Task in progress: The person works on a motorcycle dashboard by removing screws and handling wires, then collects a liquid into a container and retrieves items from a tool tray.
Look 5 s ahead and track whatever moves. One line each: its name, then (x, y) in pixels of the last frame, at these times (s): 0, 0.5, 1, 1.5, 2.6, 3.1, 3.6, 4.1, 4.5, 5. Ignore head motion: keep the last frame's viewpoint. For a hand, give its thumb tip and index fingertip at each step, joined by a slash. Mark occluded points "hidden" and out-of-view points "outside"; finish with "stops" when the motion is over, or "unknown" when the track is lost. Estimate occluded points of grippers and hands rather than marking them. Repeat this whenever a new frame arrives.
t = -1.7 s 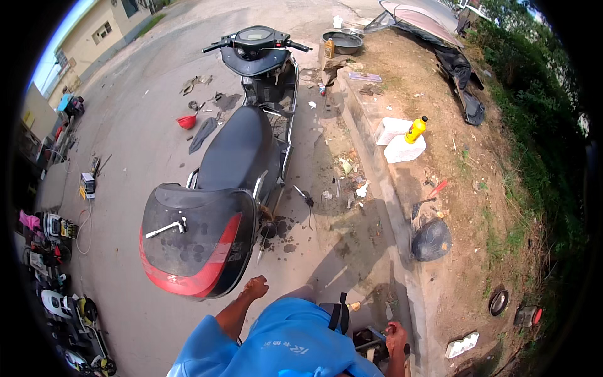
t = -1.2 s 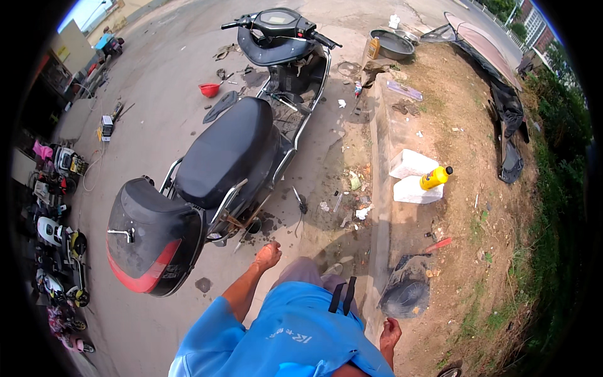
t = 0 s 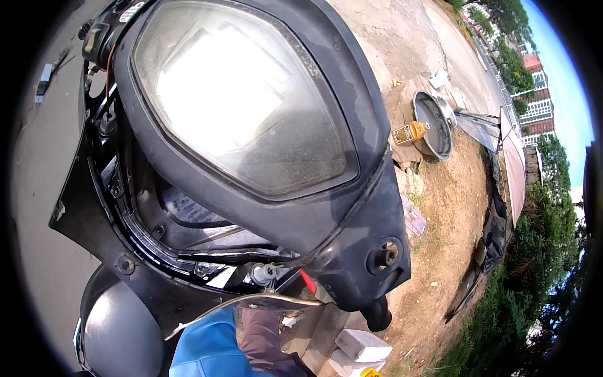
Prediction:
green-handled screwdriver: hidden hidden (213, 357) (568, 228) (541, 178) (525, 218) (574, 214) (565, 246) (567, 214) (554, 202)
left hand: (219, 207)/(217, 210) (207, 249)/(211, 249) outside/(216, 376) (476, 258)/(486, 250) (383, 227)/(396, 197) (395, 240)/(402, 213) (506, 248)/(512, 200) (505, 252)/(519, 186) (459, 244)/(466, 209) (433, 242)/(441, 217)
right hand: outside/(385, 376) (400, 354)/(404, 345) outside/(437, 336) unknown

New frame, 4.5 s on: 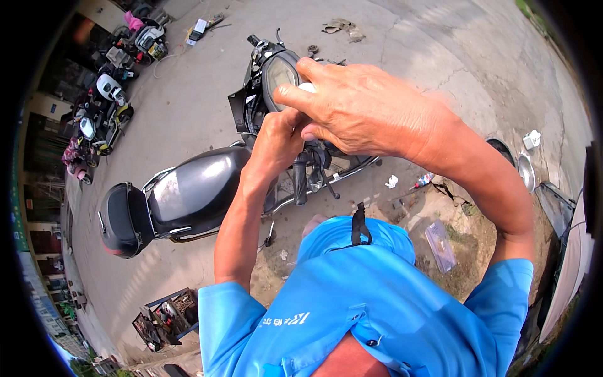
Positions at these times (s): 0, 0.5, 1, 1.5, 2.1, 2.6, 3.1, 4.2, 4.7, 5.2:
green-handled screwdriver: (306, 94) (309, 95) (311, 95) hidden hidden (368, 107) (351, 92) (348, 77) (331, 80) (337, 85)
scooter dashboard with black housing: (279, 77) (279, 77) (279, 77) (279, 77) (279, 77) (288, 82) (291, 79) (290, 83) stops
left hand: (314, 126)/(315, 113) (310, 125)/(313, 117) (318, 126)/(315, 117) (315, 129)/(311, 126) (320, 132)/(314, 122) (308, 137)/(308, 133) (306, 122)/(307, 110) (295, 142)/(282, 125) (295, 141)/(281, 128) (297, 132)/(284, 131)
right hand: (323, 116)/(299, 101) (323, 114)/(307, 92) (330, 117)/(316, 94) (321, 126)/(305, 101) (340, 114)/(328, 91) (382, 102)/(387, 86) (360, 88)/(364, 72) (349, 81)/(355, 64) (333, 84)/(337, 68) (336, 86)/(342, 71)

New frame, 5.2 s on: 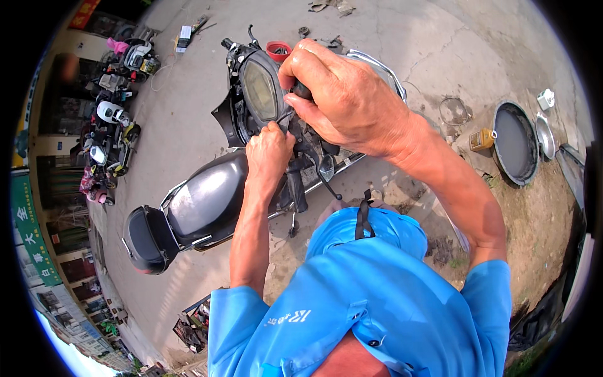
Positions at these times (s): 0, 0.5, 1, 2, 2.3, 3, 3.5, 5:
green-handled screwdriver: (296, 96) (295, 96) (271, 111) hidden hidden (266, 119) (261, 126) hidden
scooter dashboard with black housing: (261, 90) (261, 89) (252, 95) (239, 82) (233, 77) (246, 95) (243, 99) (248, 96)
left hand: (288, 134)/(274, 136) (284, 140)/(272, 141) (287, 140)/(274, 138) (293, 131)/(284, 127) (292, 135)/(287, 126) (291, 136)/(279, 136) stops
right hand: (298, 96)/(295, 80) (298, 97)/(294, 83) (276, 104)/(269, 92) (225, 112)/(237, 102) (206, 125)/(231, 123) (275, 119)/(276, 99) (256, 142)/(255, 107) (292, 124)/(281, 105)

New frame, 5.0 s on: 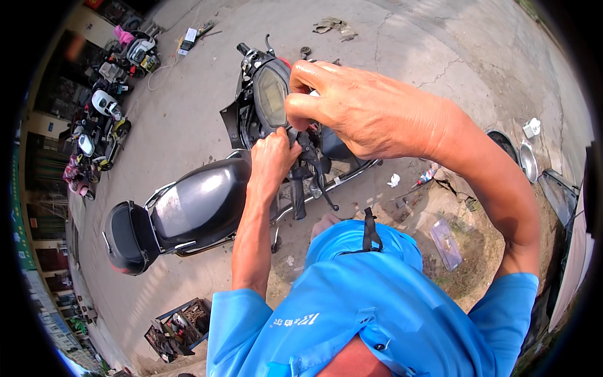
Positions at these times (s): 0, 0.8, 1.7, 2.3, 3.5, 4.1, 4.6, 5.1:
green-handled screwdriver: hidden hidden (311, 107) hidden (331, 109) (406, 121) (333, 144) (318, 134)
left hand: (295, 146)/(282, 143) (295, 145)/(281, 141) (297, 145)/(281, 140) (296, 144)/(281, 140) (296, 144)/(280, 141) (303, 157)/(315, 124) (293, 153)/(302, 132) (300, 155)/(312, 131)
right hand: (320, 125)/(316, 105) (317, 117)/(309, 95) (313, 113)/(330, 86) (308, 121)/(315, 92) (356, 110)/(344, 102) (424, 135)/(420, 134) (318, 156)/(317, 158) (303, 151)/(303, 149)

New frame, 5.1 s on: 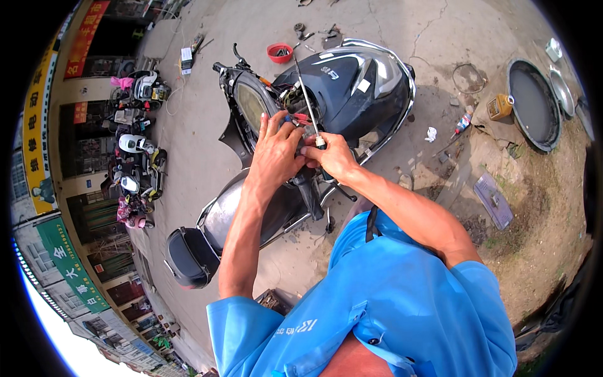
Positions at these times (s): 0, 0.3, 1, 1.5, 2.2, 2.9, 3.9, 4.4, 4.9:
green-handled screwdriver: (315, 127) (340, 125) (468, 185) (485, 201) (501, 206) (440, 172) (305, 136) (375, 157) (430, 169)
gray brake reservoir lid: (315, 143) (317, 141) (457, 176) (474, 188) (487, 198) (484, 189) stops
black rubber reservoir gasket: hidden hidden hidden hidden hidden hidden hidden (356, 167) (413, 173)
left hand: (300, 157)/(303, 130) (299, 167)/(295, 132) (287, 160)/(285, 138) (272, 163)/(273, 140) (283, 164)/(282, 144) (287, 162)/(285, 138) (296, 164)/(294, 140) (298, 202)/(287, 192) (307, 201)/(339, 188)
right hand: (304, 151)/(305, 146) (327, 143)/(328, 140) (454, 181)/(456, 179) (476, 194)/(479, 196) (489, 200)/(489, 202) (427, 175)/(427, 172) (298, 154)/(302, 161) (360, 173)/(361, 176) (415, 180)/(416, 181)

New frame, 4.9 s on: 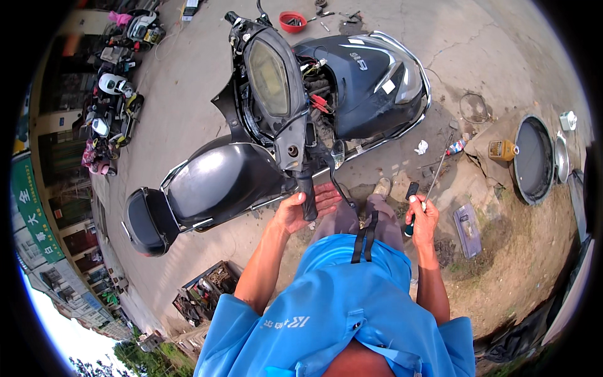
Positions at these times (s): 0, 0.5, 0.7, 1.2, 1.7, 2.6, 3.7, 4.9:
green-handled screwdriver: (430, 191) (444, 211) (445, 209) (446, 208) (448, 209) (452, 211) (452, 200) (453, 201)
black brake lever: (339, 188) (335, 192) (333, 193) (322, 197) (338, 189) (325, 195) (323, 193) (371, 166)
black rubber reservoir gasket: (412, 190) (433, 200) (434, 200) (436, 200) (436, 201) (440, 204) (440, 193) (441, 195)
left hand: (302, 196)/(334, 186) (313, 194)/(339, 185) (314, 192)/(336, 186) (319, 191)/(324, 191) (309, 194)/(343, 181) (319, 188)/(331, 185) (319, 189)/(328, 193) (343, 172)/(372, 160)
right hand: (412, 198)/(412, 199) (433, 207)/(432, 211) (434, 207)/(432, 211) (436, 207)/(435, 209) (437, 207)/(436, 211) (441, 210)/(440, 213) (441, 199)/(440, 204) (442, 201)/(441, 204)

